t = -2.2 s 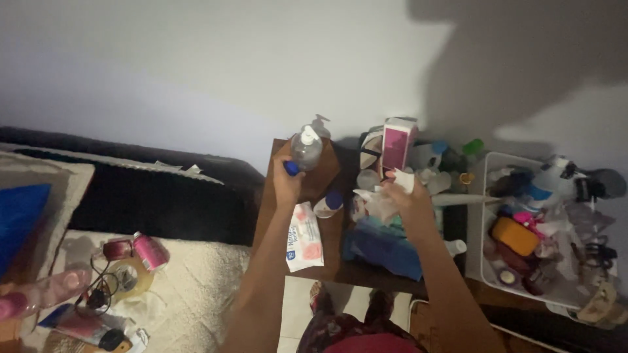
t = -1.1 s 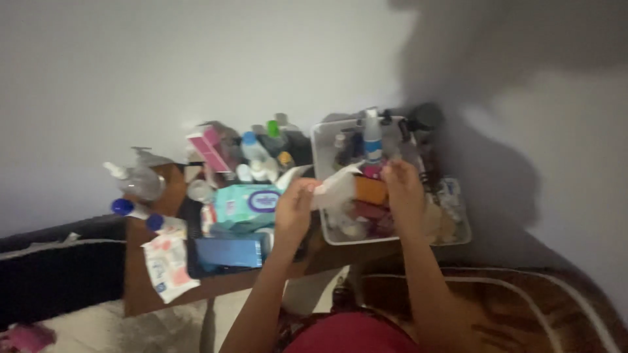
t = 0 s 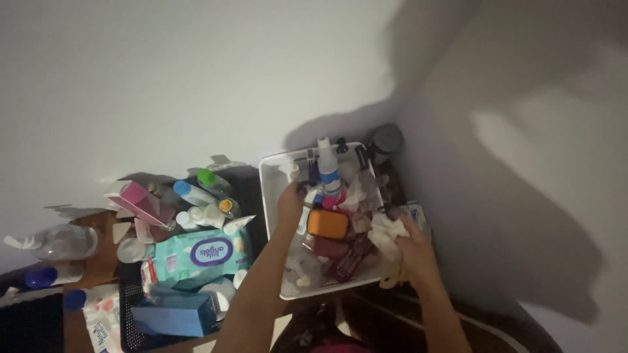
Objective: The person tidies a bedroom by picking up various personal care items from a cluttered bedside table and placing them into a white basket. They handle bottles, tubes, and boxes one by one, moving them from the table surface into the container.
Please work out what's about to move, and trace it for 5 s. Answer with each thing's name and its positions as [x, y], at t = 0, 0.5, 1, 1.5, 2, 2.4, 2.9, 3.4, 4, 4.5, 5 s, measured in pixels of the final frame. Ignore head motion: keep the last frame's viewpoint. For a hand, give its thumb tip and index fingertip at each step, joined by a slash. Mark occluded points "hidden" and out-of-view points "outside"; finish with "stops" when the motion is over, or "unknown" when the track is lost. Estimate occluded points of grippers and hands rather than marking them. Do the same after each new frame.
white wet wipe: [387, 235] [312, 216] [302, 243] [233, 335] outside outside outside outside outside outside outside
amber bottle with black spray top: [302, 189] [280, 208] [268, 237] [239, 325] outside outside outside outside outside outside outside
left hand: [303, 190]/[299, 183] [286, 204]/[283, 202] [274, 250]/[276, 240] outside/[182, 305] outside outside outside outside outside outside outside
right hand: [397, 236]/[395, 214] [311, 242]/[314, 202] [295, 237]/[278, 229] [244, 337]/[226, 305] outside outside outside outside outside outside outside

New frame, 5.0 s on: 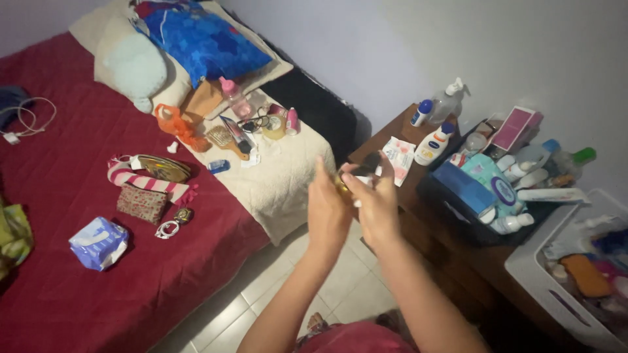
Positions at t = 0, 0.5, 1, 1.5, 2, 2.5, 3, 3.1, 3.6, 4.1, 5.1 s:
white wet wipe: [363, 184] [334, 189] [418, 165] [369, 180] [367, 179] [368, 189] [370, 182] [382, 185] [408, 151] [432, 151] [430, 135]
amber bottle with black spray top: [353, 181] [353, 203] [346, 203] [359, 208] [347, 204] [346, 203] [358, 207] [366, 210] [404, 183] [369, 160] [370, 152]
left hand: [346, 178]/[322, 156] [351, 233]/[337, 169] [353, 226]/[334, 177] [368, 236]/[354, 187] [361, 226]/[340, 189] [359, 225]/[335, 191] [350, 238]/[368, 210] [353, 238]/[375, 216] [403, 211]/[398, 189] [378, 180]/[367, 164] [366, 169]/[369, 148]
right hand: [349, 175]/[369, 151] [375, 190]/[350, 156] [436, 157]/[424, 136] [364, 174]/[365, 171] [362, 176]/[366, 176] [362, 188]/[372, 201] [388, 176]/[371, 151] [384, 180]/[370, 163] [412, 147]/[410, 141] [441, 139]/[424, 137] [445, 132]/[437, 129]

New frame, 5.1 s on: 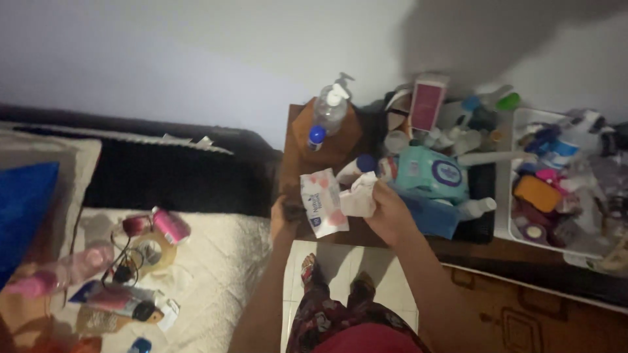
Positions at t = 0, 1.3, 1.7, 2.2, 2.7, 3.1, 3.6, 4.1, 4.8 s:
white wet wipe: [359, 196] [608, 263] [612, 255] [614, 242] hidden hidden hidden hidden [618, 200]
amber bottle with black spray top: [292, 211] [421, 258] hidden hidden hidden hidden hidden hidden hidden
clear bottle with white cap and blue label: hidden [593, 146] [593, 146] [593, 146] [593, 146] [593, 146] [593, 146] [561, 147] [606, 175]
long purple tube with silver cap: hidden [567, 142] [567, 142] [567, 142] [567, 142] [567, 142] [565, 138] [596, 139] [608, 218]
small white spray bottle: hidden [562, 147] [562, 147] [529, 143] outside hidden hidden hidden hidden
left hand: [300, 220]/[285, 196] [623, 305]/[627, 289] [529, 159]/[525, 142] [499, 137]/[490, 130] [623, 217]/[613, 199] [537, 186]/[527, 172] [542, 144]/[544, 124] [563, 134]/[562, 117] [594, 172]/[576, 160]
right hand: [373, 182]/[360, 183] [613, 273]/[585, 262] outside/[616, 241] outside/[611, 235] [612, 224]/[625, 220] [602, 222]/[612, 217] [594, 162]/[609, 141] [548, 151]/[564, 145] [613, 186]/[617, 146]

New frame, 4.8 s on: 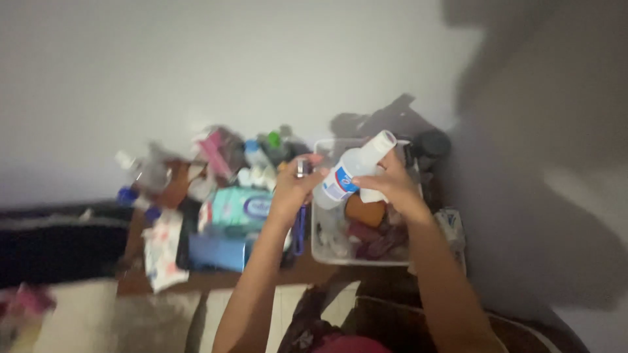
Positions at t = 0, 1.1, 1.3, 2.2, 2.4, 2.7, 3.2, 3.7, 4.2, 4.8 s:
clear bottle with white cap and blue label: [350, 173] outside outside outside outside outside outside outside outside [309, 332]
long purple tube with silver cap: [300, 211] outside outside outside outside [425, 342] outside outside outside outside
brown folded table with white legs: [461, 319] hidden hidden outside outside outside outside outside outside outside
left hand: [323, 172]/[319, 164] outside outside outside/[435, 338] [452, 322]/[467, 301] [448, 308]/[453, 301] outside outside outside [303, 315]/[295, 275]
right hand: [355, 182]/[365, 146] outside outside outside outside outside outside outside outside [315, 352]/[334, 325]

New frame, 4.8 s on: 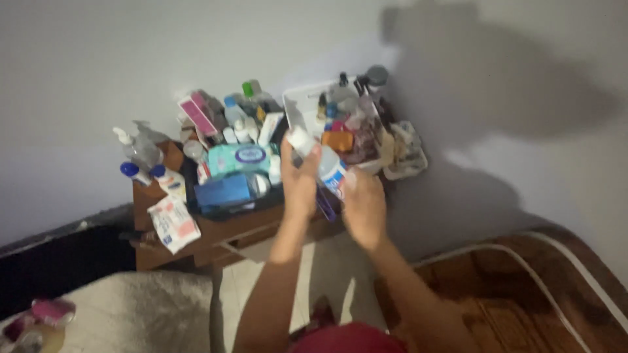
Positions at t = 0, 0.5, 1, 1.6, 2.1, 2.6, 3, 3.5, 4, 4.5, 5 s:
clear bottle with white cap and blue label: [327, 169] [314, 180] [313, 198] [259, 300] outside outside outside outside hidden hidden hidden
long purple tube with silver cap: [324, 201] [303, 197] [303, 219] [253, 328] outside outside outside outside outside outside outside
left hand: [319, 154]/[305, 134] [289, 153]/[272, 132] [282, 183]/[260, 162] [256, 297]/[219, 299] outside outside outside outside outside outside outside
right hand: [336, 185]/[344, 173] [305, 160]/[299, 143] [341, 181]/[323, 188] [272, 253]/[273, 264] outside outside outside outside/[103, 351] outside outside outside

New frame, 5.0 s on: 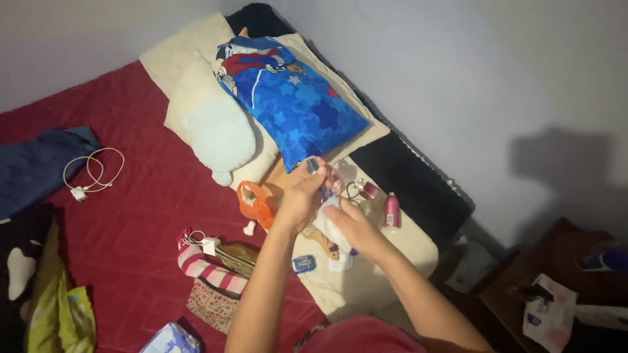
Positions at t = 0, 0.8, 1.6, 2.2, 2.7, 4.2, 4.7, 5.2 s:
white wet wipe: [336, 224] [363, 224] [365, 206] [396, 192] [410, 177] [351, 259] [415, 254] outside
long purple tube with silver cap: [326, 193] [332, 187] [402, 173] [394, 200] [388, 209] [304, 244] [310, 245] hidden
left hand: [324, 169]/[324, 167] [302, 147]/[307, 147] [361, 202]/[355, 178] [371, 229]/[369, 208] [360, 237]/[360, 215] [305, 253]/[311, 252] [400, 253]/[407, 252] outside
right hand: [331, 213]/[324, 213] [358, 214]/[346, 189] [367, 194]/[358, 185] [393, 177]/[388, 168] [433, 150]/[416, 161] [343, 247]/[342, 247] [432, 246]/[419, 234] outside

